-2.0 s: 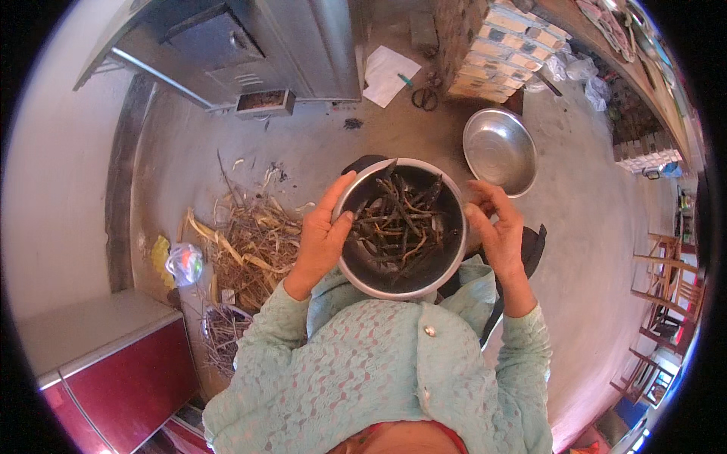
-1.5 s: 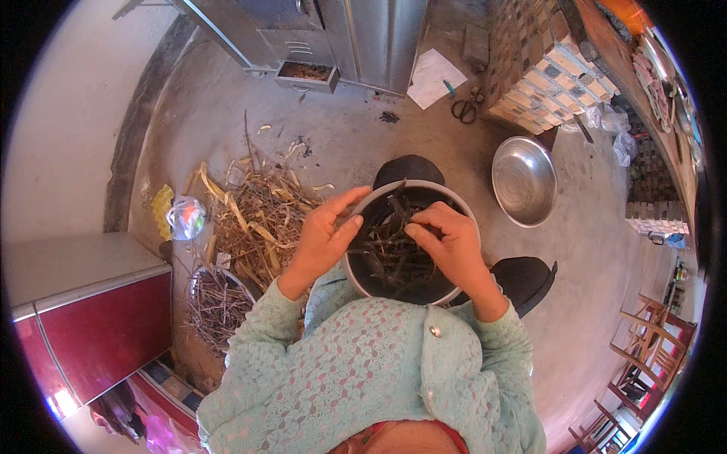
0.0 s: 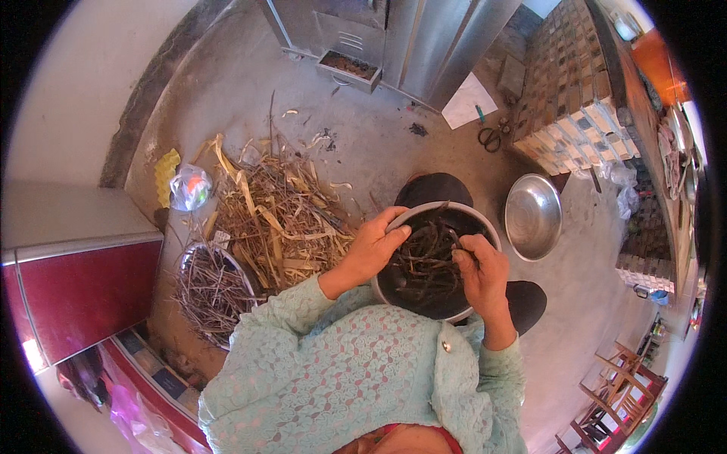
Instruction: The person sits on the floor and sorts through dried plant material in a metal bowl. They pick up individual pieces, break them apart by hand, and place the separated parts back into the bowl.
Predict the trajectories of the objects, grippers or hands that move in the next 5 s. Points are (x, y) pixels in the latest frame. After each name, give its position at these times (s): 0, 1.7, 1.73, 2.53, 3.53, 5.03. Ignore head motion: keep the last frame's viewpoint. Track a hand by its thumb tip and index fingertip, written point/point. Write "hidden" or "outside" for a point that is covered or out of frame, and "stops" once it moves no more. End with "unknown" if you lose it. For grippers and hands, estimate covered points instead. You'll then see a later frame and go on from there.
metal bowl of dark dried pods: (435, 262) (351, 257) stops
long dark dried bean pod: (457, 243) (324, 271) (324, 271) (328, 275) (340, 270) (343, 273)
left hand: (406, 228)/(409, 216) (314, 273)/(309, 265) (314, 273)/(310, 266) (320, 274)/(319, 273) (334, 277)/(332, 275) (324, 267)/(319, 263)
right hand: (456, 253)/(460, 244) (324, 269)/(328, 273) (323, 269)/(327, 273) (330, 275)/(337, 270) (345, 279)/(352, 273) (353, 264)/(350, 254)

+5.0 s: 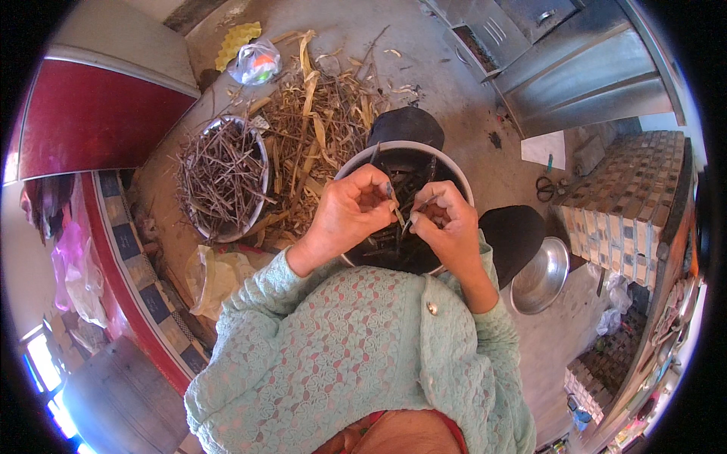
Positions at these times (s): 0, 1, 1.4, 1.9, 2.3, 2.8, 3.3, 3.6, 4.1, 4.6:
long dark dried bean pod: (403, 218) (402, 203) (403, 196) (405, 204) (408, 209) (419, 200) (413, 201) (403, 219) (407, 222) (389, 227)
left hand: (389, 202)/(388, 195) (391, 193)/(398, 182) (394, 188)/(401, 179) (407, 207)/(404, 189) (397, 202)/(403, 194) (401, 191)/(409, 181) (367, 166)/(380, 170) (387, 190)/(395, 197) (399, 210)/(406, 212) (379, 211)/(388, 215)
right hand: (416, 216)/(420, 204) (422, 210)/(418, 194) (410, 216)/(415, 203) (413, 213)/(417, 209) (420, 220)/(425, 212) (436, 213)/(437, 211) (463, 178)/(433, 177) (470, 183)/(435, 174) (434, 196)/(433, 176) (422, 215)/(432, 177)

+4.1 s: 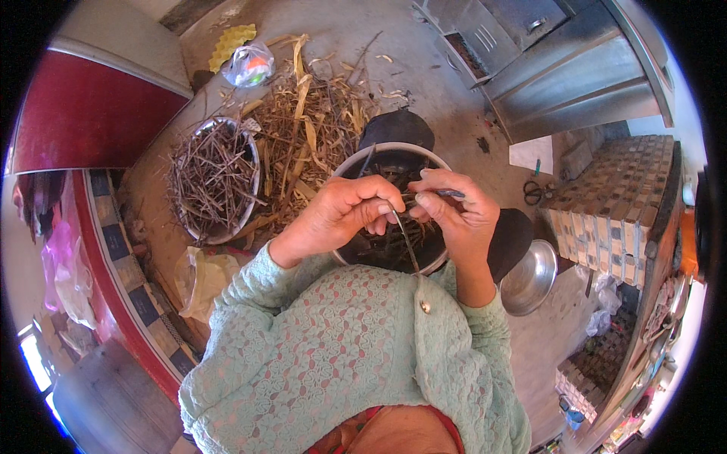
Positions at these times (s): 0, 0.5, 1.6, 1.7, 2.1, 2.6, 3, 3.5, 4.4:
long dark dried bean pod: (399, 220) (381, 225) (244, 187) (243, 193) hidden hidden hidden hidden hidden
thin pale pod husk strip: hidden hidden hidden hidden hidden (351, 189) (287, 131) hidden hidden
left hand: (391, 208)/(398, 211) (372, 209)/(380, 214) (235, 168)/(237, 160) (229, 171)/(227, 161) (361, 185)/(361, 179) (341, 184)/(343, 167) (288, 148)/(285, 137) (408, 212)/(407, 205) (402, 216)/(403, 222)
right hand: (425, 195)/(424, 176) (414, 214)/(423, 177) (409, 211)/(407, 202) (409, 214)/(407, 205) (421, 201)/(419, 195) (426, 195)/(420, 197) (429, 196)/(423, 198) (426, 197)/(424, 192) (408, 211)/(411, 209)

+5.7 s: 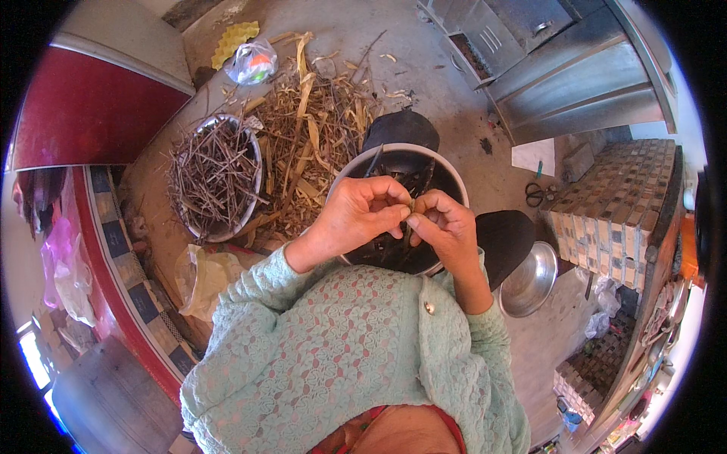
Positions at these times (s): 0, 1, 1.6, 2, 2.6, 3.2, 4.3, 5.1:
greenish-brown dried bean pod: (411, 216) (405, 221) (412, 219) (411, 221) (412, 234) (406, 221) (400, 228) (396, 211)
left hand: (405, 210)/(408, 209) (401, 216)/(402, 216) (411, 224)/(411, 225) (410, 222)/(408, 229) (411, 231)/(413, 239) (398, 221)/(400, 222) (391, 219)/(392, 222) (387, 207)/(394, 213)
right hand: (411, 218)/(415, 214) (405, 229)/(411, 224) (416, 218)/(419, 213) (414, 220)/(415, 219) (420, 232)/(422, 229) (406, 228)/(414, 222) (402, 234)/(409, 229) (425, 222)/(435, 209)

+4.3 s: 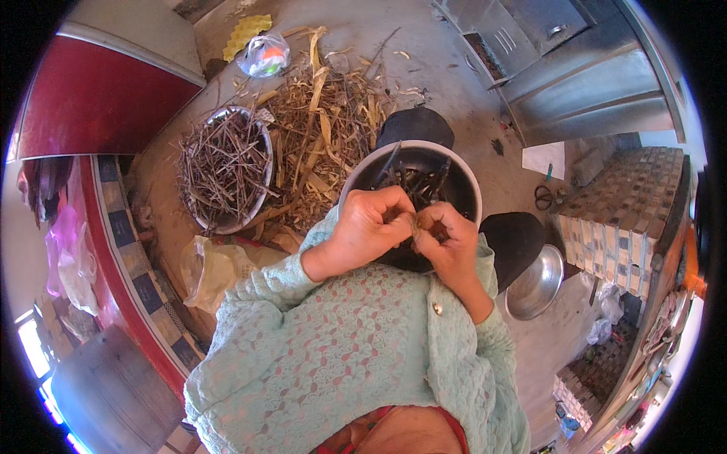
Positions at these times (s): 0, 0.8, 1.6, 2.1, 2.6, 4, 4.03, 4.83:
greenish-brown dried bean pod: (413, 226) (411, 208) (414, 202) (416, 203) (415, 203) (413, 198) (413, 198) (420, 208)
left hand: (405, 216)/(405, 219) (402, 204)/(409, 210) (409, 200)/(409, 205) (410, 202)/(411, 207) (411, 207)/(413, 212) (408, 190)/(419, 194) (408, 189)/(418, 194) (417, 204)/(426, 205)
right hand: (415, 231)/(422, 227) (439, 220)/(449, 208) (413, 217)/(421, 214) (413, 215)/(422, 210) (413, 221)/(421, 217) (420, 212)/(430, 205) (421, 212)/(431, 205) (440, 215)/(444, 209)

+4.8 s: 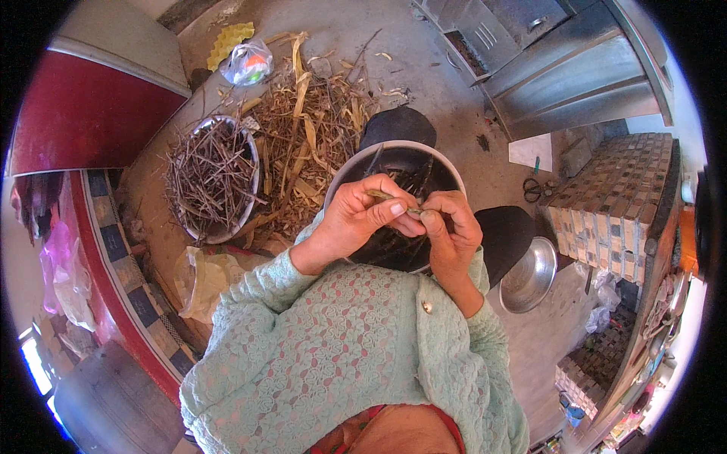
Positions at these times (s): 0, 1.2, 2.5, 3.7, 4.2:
left hand: (400, 202)/(410, 203) (403, 212)/(410, 206) (402, 212)/(401, 211) (397, 202)/(398, 205) (397, 200)/(393, 198)
right hand: (424, 212)/(428, 206) (412, 213)/(426, 204) (419, 198)/(414, 209) (419, 197)/(409, 202) (416, 206)/(409, 199)

